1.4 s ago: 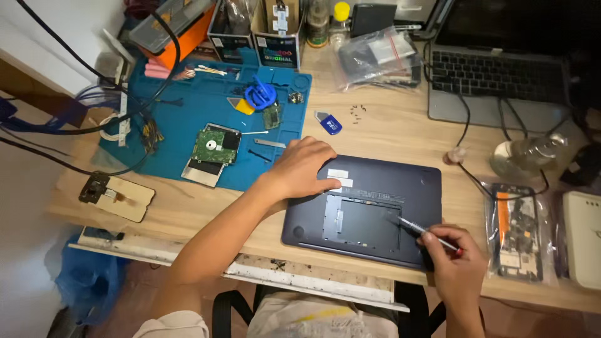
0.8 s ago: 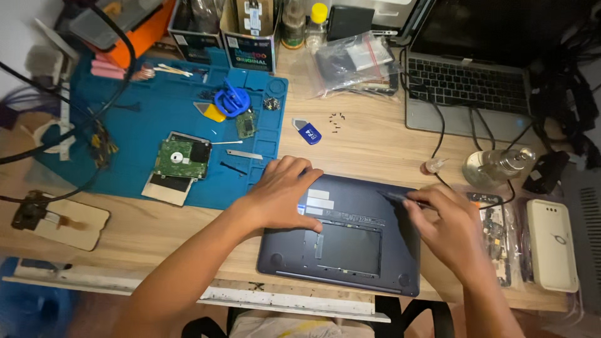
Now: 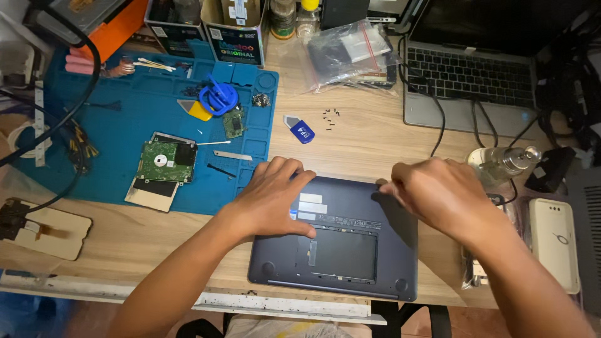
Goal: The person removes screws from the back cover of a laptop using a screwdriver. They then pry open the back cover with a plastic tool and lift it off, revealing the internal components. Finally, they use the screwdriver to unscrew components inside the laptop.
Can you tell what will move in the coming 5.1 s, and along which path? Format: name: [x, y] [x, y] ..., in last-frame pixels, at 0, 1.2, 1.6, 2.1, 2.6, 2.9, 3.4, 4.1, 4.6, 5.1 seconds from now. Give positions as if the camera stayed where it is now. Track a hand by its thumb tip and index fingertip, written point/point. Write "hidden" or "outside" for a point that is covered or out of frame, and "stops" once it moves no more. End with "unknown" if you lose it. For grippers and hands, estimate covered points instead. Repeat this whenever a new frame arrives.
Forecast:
slim grey precision screwdriver: [391, 187] hidden [395, 182] [399, 181] [398, 181] hidden hidden hidden [403, 187] [428, 186]
left hand: [315, 236]/[311, 179] [306, 204]/[313, 178] [307, 205]/[312, 177] [306, 204]/[313, 178] [307, 205]/[313, 179] [308, 205]/[313, 178] [307, 205]/[313, 178] [308, 205]/[313, 178] [316, 205]/[321, 180] [384, 200]/[384, 178]
right hand: [396, 187]/[403, 195] [383, 188]/[395, 175] [391, 198]/[390, 171] [393, 197]/[390, 164] [388, 199]/[386, 165] [382, 185]/[396, 173] [394, 184]/[397, 165] [384, 188]/[401, 171] [399, 197]/[400, 180] [431, 192]/[433, 187]

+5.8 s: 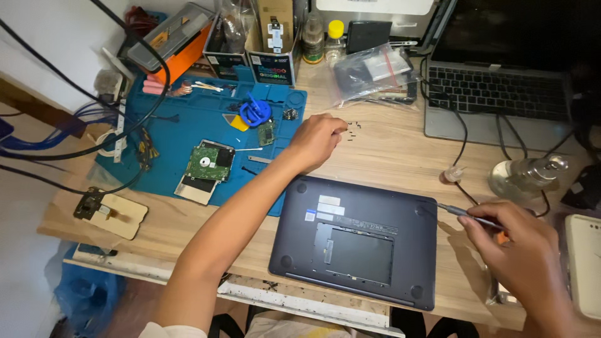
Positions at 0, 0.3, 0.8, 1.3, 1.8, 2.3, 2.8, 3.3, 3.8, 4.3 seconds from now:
slim grey precision screwdriver: [471, 217] [478, 218] [473, 216] [467, 208] [446, 197] [454, 194] [449, 195] [448, 194] [457, 195] [456, 195]
left hand: [333, 136]/[338, 139] [341, 130]/[349, 125] [349, 203]/[354, 186] stops
right hand: [467, 220]/[471, 215] [481, 224]/[487, 219] [477, 220]/[477, 213] [468, 212]/[468, 207] [446, 195]/[456, 196] [446, 206]/[444, 178] [442, 193]/[449, 183] [450, 189]/[445, 184] [463, 201]/[446, 188] [462, 202]/[447, 184]

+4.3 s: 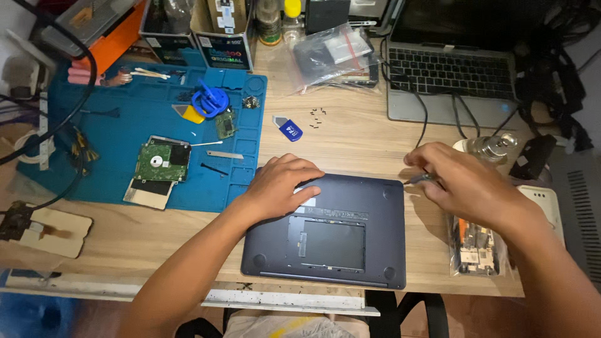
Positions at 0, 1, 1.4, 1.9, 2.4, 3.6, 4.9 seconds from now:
slim grey precision screwdriver: [422, 178] [425, 183] [438, 176] [433, 185] stops
left hand: [318, 190]/[323, 178] [321, 189]/[325, 176] [370, 190]/[373, 171] [383, 198]/[386, 185] [384, 195]/[387, 185] stops
right hand: [427, 185]/[413, 168] [422, 186]/[422, 168] [437, 183]/[435, 172] [430, 185]/[433, 185] stops

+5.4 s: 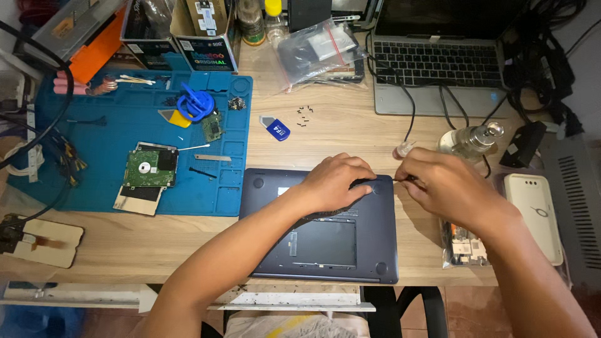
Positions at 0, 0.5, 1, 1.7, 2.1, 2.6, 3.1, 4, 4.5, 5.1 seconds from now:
slim grey precision screwdriver: [408, 178] [409, 175] [413, 176] [417, 178] [429, 180] [431, 185] [420, 191] [360, 174] [321, 171] [278, 167]
left hand: [370, 189]/[374, 180] [369, 188]/[374, 179] [370, 190]/[375, 180] [369, 188]/[374, 179] [377, 189]/[382, 177] [339, 143]/[340, 140] [295, 116]/[303, 113] [314, 189]/[317, 176] [265, 181]/[270, 171] [256, 182]/[258, 173]
right hand: [411, 179]/[402, 179] [395, 188]/[400, 157] [402, 185]/[407, 161] [412, 182]/[417, 180] [431, 186]/[429, 182] [435, 191]/[435, 187] [416, 197]/[415, 184] [375, 181]/[360, 174] [315, 176]/[312, 170] [290, 175]/[285, 172]

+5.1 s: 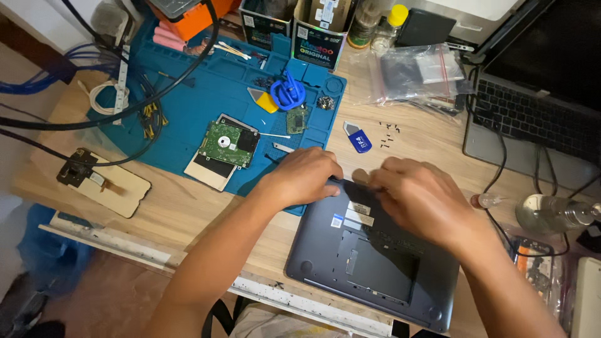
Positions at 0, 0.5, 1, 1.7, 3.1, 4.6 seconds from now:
slim grey precision screwdriver: [372, 186] [353, 181] [355, 183] [358, 182] hidden [390, 186]
left hand: [334, 190]/[337, 181] [334, 190]/[336, 182] [334, 190]/[338, 182] [335, 191]/[338, 181] [335, 191]/[339, 181] [356, 185]/[362, 179]
right hand: [383, 197]/[379, 193] [368, 185]/[381, 189] [371, 195]/[370, 188] [372, 182]/[375, 181] [375, 188]/[378, 170] [390, 192]/[394, 189]

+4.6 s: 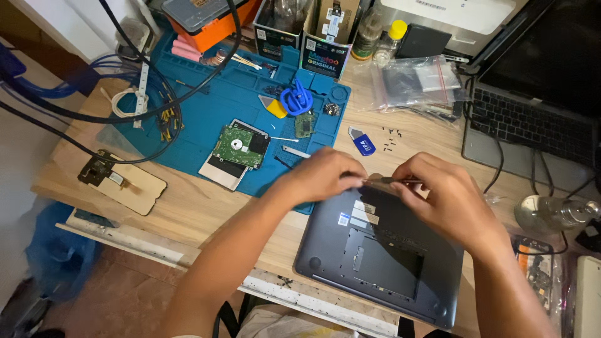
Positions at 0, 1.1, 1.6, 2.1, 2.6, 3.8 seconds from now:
left hand: [362, 183]/[368, 178] [328, 178]/[321, 169] [325, 177]/[318, 174] [326, 175]/[318, 169] stops
right hand: [395, 187]/[398, 184] [337, 169]/[343, 171] [338, 170]/[343, 173] [330, 176]/[336, 174] [336, 180]/[334, 176] [333, 172]/[332, 178]

